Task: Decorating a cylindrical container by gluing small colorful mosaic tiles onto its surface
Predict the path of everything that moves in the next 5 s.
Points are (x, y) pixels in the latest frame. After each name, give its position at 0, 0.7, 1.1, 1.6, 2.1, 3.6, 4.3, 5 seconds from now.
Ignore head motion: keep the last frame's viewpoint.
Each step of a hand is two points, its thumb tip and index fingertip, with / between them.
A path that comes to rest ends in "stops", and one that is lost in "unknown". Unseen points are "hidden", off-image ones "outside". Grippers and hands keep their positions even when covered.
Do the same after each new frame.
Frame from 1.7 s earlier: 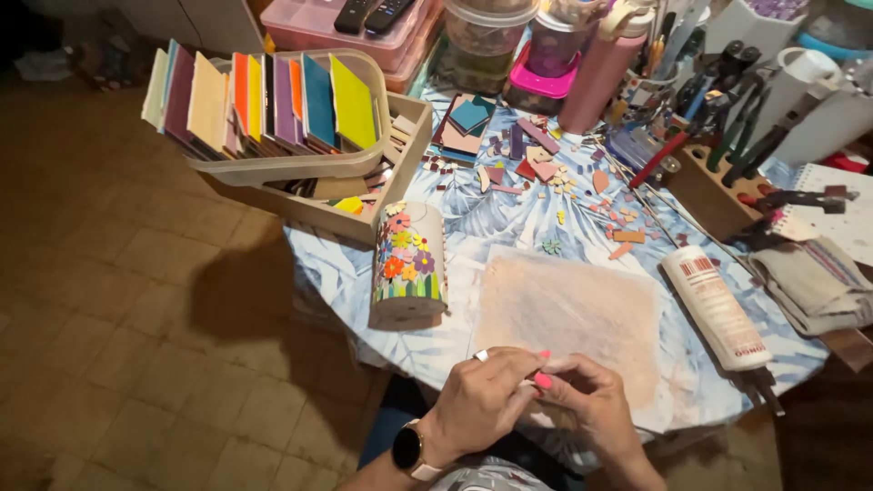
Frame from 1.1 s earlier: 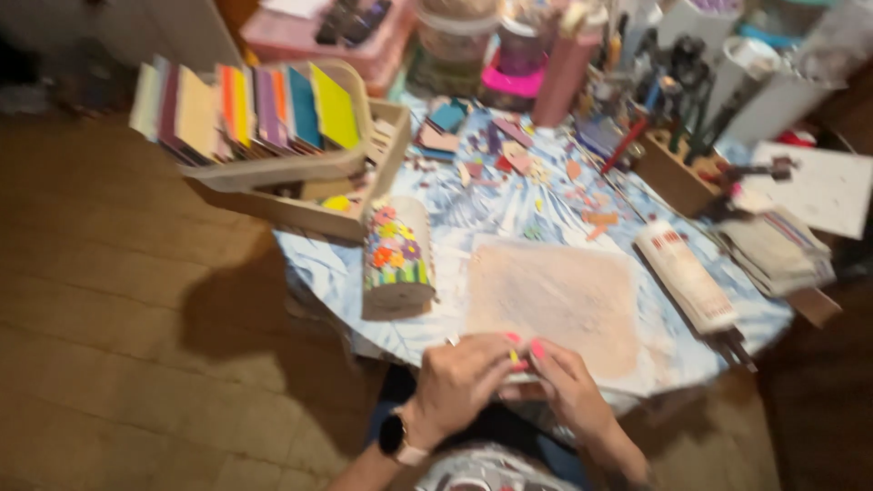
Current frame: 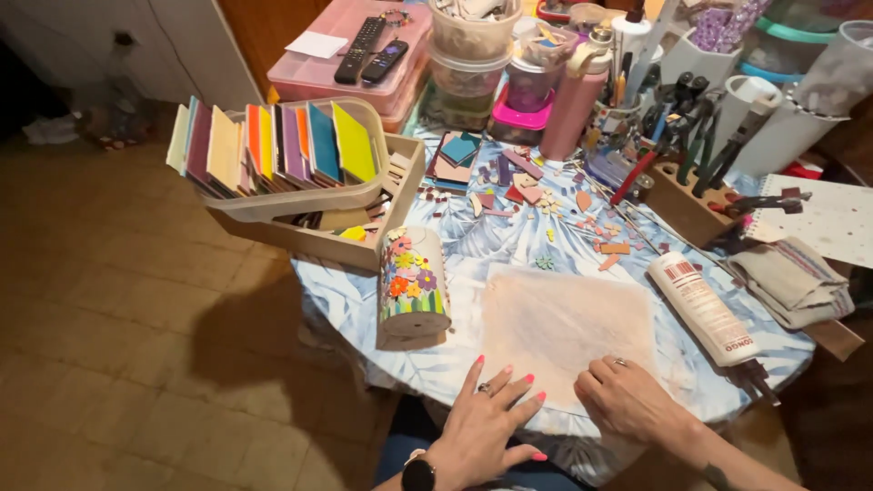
left hand: (541, 454)/(542, 398) (536, 459)/(537, 401) (534, 461)/(539, 401) (550, 398)/(548, 347) (539, 350)/(546, 329) (546, 450)/(540, 387) (551, 456)/(538, 385) (544, 359)/(544, 327)
right hand: (575, 390)/(591, 392) (534, 376)/(553, 379) (483, 309)/(497, 313) (595, 333)/(604, 333) (553, 334)/(559, 351) (523, 340)/(537, 348) (603, 375)/(604, 379) (555, 333)/(550, 352)

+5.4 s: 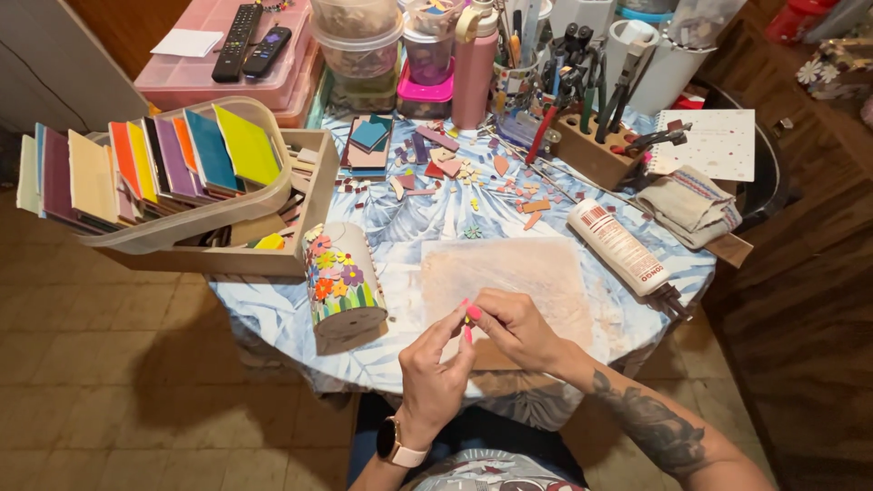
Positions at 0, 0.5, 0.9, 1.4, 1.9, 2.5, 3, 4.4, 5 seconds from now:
small yellow mosaic tile: (468, 321) (469, 324) (470, 327) (471, 330) hidden hidden (476, 339) hidden (461, 309)
left hand: (468, 334)/(468, 303) (466, 334)/(464, 313) (467, 340)/(467, 316) (468, 341)/(469, 321) (483, 369)/(474, 338) (482, 404)/(468, 359) (458, 346)/(455, 317) (483, 404)/(467, 355) (451, 331)/(447, 297)
right hand: (470, 313)/(461, 326) (471, 319)/(463, 327) (474, 322)/(471, 336) (478, 329)/(476, 346) (517, 336)/(525, 339) (465, 346)/(469, 334) (477, 336)/(494, 345) (433, 303)/(447, 309) (470, 309)/(468, 321)

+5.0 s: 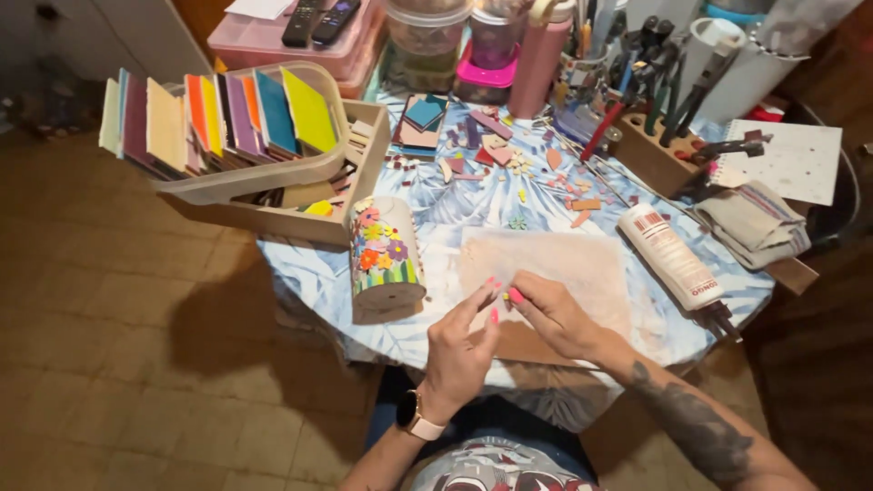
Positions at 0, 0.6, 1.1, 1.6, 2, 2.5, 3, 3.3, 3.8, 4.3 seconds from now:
small yellow mosaic tile: (505, 296) (499, 302) hidden hidden hidden hidden (505, 318) (509, 318) hidden hidden
left hand: (493, 316)/(494, 282) (495, 313)/(499, 297) (514, 370)/(507, 342) (510, 376)/(503, 340) (511, 380)/(505, 338) (516, 342)/(508, 305) (499, 328)/(508, 303) (503, 326)/(508, 304) (508, 373)/(503, 338) (516, 370)/(504, 331)
right hand: (515, 297)/(509, 309) (506, 299)/(504, 319) (528, 332)/(544, 336) (500, 329)/(517, 332) (470, 298)/(483, 296) (541, 310)/(547, 314) (514, 316)/(522, 331) (514, 314)/(516, 329) (504, 305)/(515, 307) (582, 314)/(599, 323)

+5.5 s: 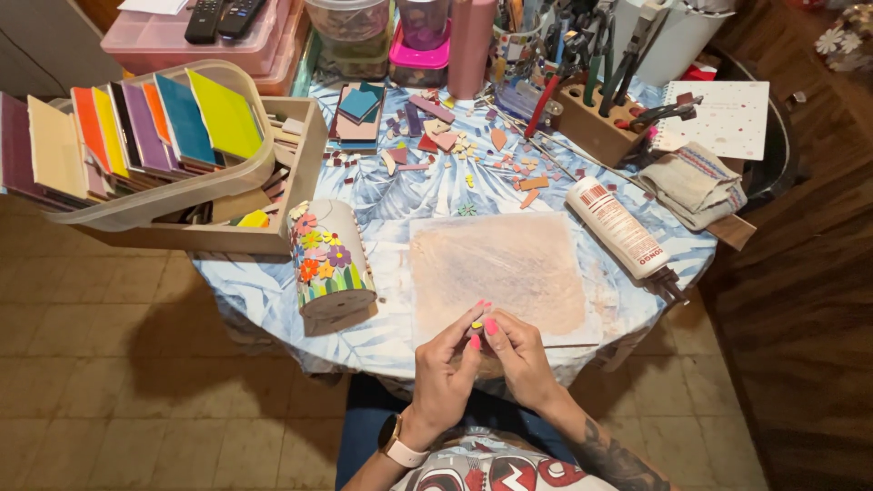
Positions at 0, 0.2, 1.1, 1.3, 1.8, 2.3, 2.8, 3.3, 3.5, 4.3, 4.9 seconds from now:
small yellow mosaic tile: (476, 325) (475, 327) hidden hidden hidden hidden hidden (466, 356) (450, 319) (419, 297) (398, 282)
white glue bottle: (617, 229) (617, 229) (616, 228) (649, 207) (705, 290) (721, 297) (707, 267) (618, 223) stops
left hand: (475, 338)/(483, 304) (480, 339)/(484, 307) (500, 360)/(491, 350) (507, 361)/(493, 354) (504, 354)/(491, 354) (496, 351)/(482, 356) (503, 362)/(492, 361) (470, 356)/(473, 361) (432, 325)/(452, 324) (388, 275)/(411, 269) (386, 285)/(416, 278)
right hand: (488, 322)/(487, 348) (482, 328)/(476, 343) (608, 258)/(644, 237) (624, 257)/(636, 215) (627, 343)/(642, 282) (683, 308)/(641, 274) (603, 296)/(626, 256) (560, 254)/(558, 225) (469, 338)/(458, 323) (383, 266)/(374, 254) (390, 275)/(387, 257)

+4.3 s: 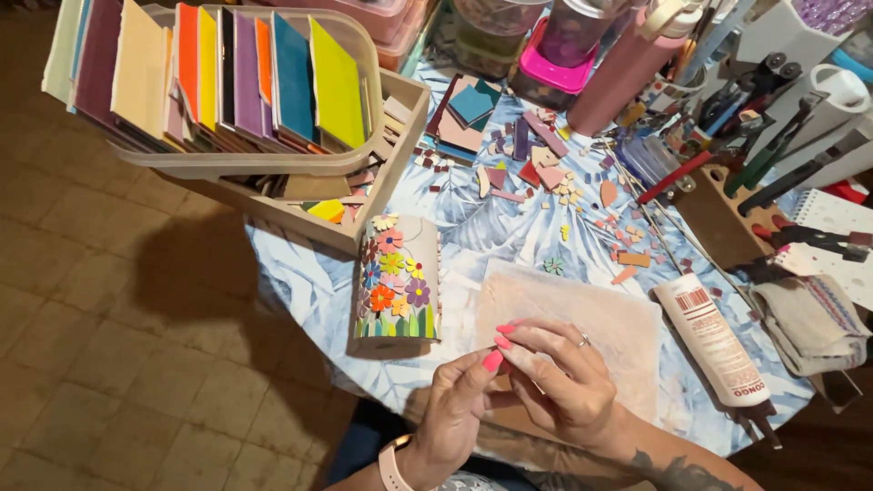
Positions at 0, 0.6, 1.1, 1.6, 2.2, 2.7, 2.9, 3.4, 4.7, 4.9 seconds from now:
small yellow mosaic tile: (520, 389) (499, 363) (493, 357) (425, 250) (415, 254) stops
left hand: (495, 357)/(519, 354) (491, 370)/(523, 367) (484, 362)/(518, 380) (349, 373)/(391, 364) (313, 326)/(351, 310) (303, 330)/(347, 316) (293, 329)/(347, 320) (297, 333)/(349, 328) stops
right hand: (511, 367)/(503, 346) (524, 390)/(528, 367) (510, 380)/(513, 364) (436, 238)/(426, 235) (419, 237)/(412, 231) (417, 239)/(403, 230) (416, 236)/(402, 229) (417, 236)/(405, 232) (429, 234)/(416, 229) (429, 241)/(414, 237)

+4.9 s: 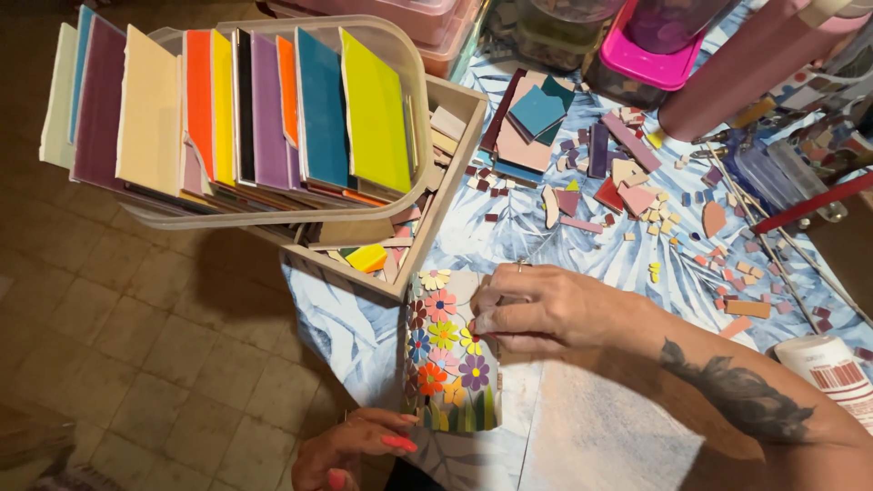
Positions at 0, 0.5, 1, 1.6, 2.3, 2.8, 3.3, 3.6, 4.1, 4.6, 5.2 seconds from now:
small yellow mosaic tile: (655, 277) (655, 277) (655, 277) (655, 277) (652, 380) (649, 490) outside outside outside outside hidden
left hand: (332, 481)/(392, 448) outside/(404, 480) outside outside outside outside outside outside outside outside outside
right hand: (496, 344)/(474, 328) (564, 319)/(545, 310) (725, 463)/(705, 444) (727, 380)/(718, 379) (675, 290)/(678, 292) outside outside outside outside outside outside

